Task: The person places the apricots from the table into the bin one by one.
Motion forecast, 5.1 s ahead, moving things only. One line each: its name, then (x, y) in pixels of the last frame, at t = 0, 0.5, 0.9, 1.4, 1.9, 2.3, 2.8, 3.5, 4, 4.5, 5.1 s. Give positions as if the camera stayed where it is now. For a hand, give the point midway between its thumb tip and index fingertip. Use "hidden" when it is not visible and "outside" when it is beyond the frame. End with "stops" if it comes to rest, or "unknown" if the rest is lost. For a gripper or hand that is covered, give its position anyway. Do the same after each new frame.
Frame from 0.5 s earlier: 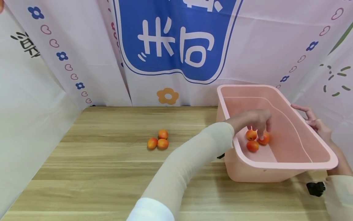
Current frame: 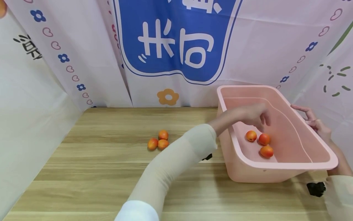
orange-red apricot: (163, 135) (163, 135) (163, 135) (163, 135) (163, 135) (163, 135) (163, 135) (165, 132) (167, 130) (172, 126) (187, 118)
left hand: (261, 128) (245, 111) (222, 107) (190, 112) (170, 119) (163, 127) (163, 132) (164, 131) (165, 131) (171, 124) (186, 118)

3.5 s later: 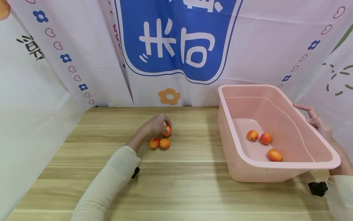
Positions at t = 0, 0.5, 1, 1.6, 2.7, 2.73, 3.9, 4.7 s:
orange-red apricot: (167, 131) (168, 130) (173, 125) (188, 117) (228, 100) (230, 101) (263, 120) (263, 127)
left hand: (165, 131) (166, 131) (172, 124) (187, 117) (227, 100) (228, 100) (263, 120) (263, 128)

